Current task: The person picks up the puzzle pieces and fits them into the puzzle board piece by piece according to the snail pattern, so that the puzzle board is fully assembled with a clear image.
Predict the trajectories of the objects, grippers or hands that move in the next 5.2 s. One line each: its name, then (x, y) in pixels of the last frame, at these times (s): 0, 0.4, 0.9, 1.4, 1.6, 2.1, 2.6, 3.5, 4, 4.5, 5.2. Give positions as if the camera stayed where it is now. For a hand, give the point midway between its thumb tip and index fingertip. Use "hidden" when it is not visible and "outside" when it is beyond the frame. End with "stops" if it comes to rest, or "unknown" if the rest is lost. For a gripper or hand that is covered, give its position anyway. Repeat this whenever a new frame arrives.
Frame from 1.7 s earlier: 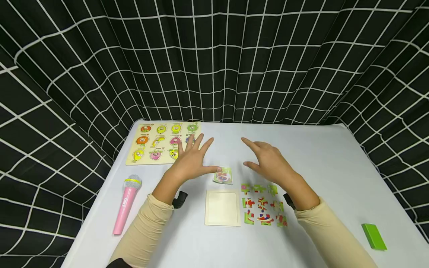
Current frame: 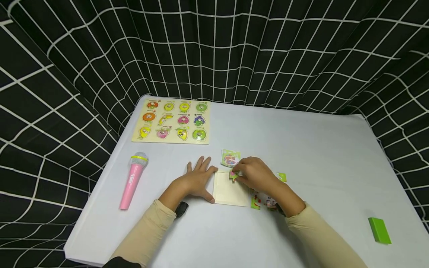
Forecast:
green corner puzzle piece with pink circle: (233, 176) (221, 178) stops
green edge puzzle piece: (268, 176) (268, 176) (268, 176) (267, 175) (266, 175) (266, 175) (257, 175) (231, 177) stops
right hand: (240, 176) (228, 180) (227, 180) (253, 175) (271, 177) (274, 178) (264, 178) (236, 181) (238, 180) (277, 177) (288, 179)

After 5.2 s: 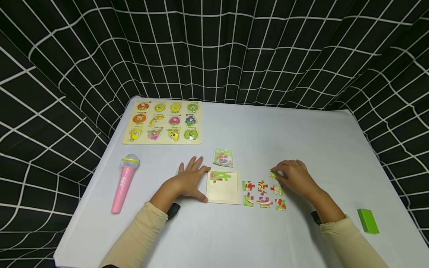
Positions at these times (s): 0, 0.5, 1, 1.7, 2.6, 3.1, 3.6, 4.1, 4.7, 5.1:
green corner puzzle piece with white lettering: (273, 174) (248, 175) (232, 177) stops
green and red edge puzzle piece: (248, 185) (248, 185) hidden hidden (247, 185) (229, 182) (215, 184) stops
right hand: (279, 175) (254, 176) (238, 179) (242, 179) (253, 187) (234, 184) (220, 186) (220, 187) (253, 183) (269, 188)

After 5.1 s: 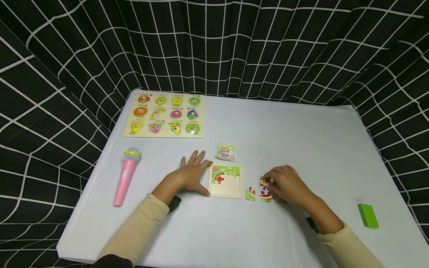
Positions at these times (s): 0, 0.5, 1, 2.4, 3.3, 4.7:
red patterned center puzzle piece: (264, 182) (263, 180) (236, 179) (226, 180) stops
green edge puzzle piece with red tab: hidden hidden hidden hidden (279, 184) (235, 181)
right hand: (271, 184) (269, 183) (242, 182) (248, 180) (283, 187) (241, 185)

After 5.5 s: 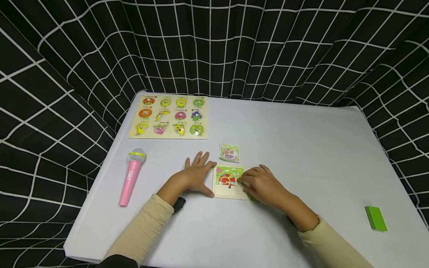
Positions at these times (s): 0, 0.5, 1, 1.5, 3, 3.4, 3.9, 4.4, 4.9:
light green corner puzzle piece: (253, 198) (254, 196) (254, 196) (234, 192) (221, 190) stops
red and white striped puzzle piece: hidden hidden hidden hidden hidden hidden (271, 198) (270, 197) (242, 192)
right hand: (246, 187) (260, 199) (260, 198) (241, 195) (235, 194) (262, 195) (278, 199) (276, 199) (250, 193)

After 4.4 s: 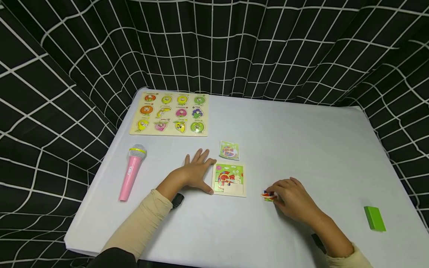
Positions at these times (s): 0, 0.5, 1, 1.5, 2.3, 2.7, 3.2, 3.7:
red and white striped puzzle piece: (269, 196) (241, 190) (228, 187) stops
red and green corner puzzle piece: (286, 197) (286, 197) (286, 197) (286, 197) (286, 198) (286, 199) (275, 194) (245, 189)
right hand: (275, 197) (249, 191) (235, 189) (234, 189) (277, 196) (290, 201) (279, 197) (253, 191)

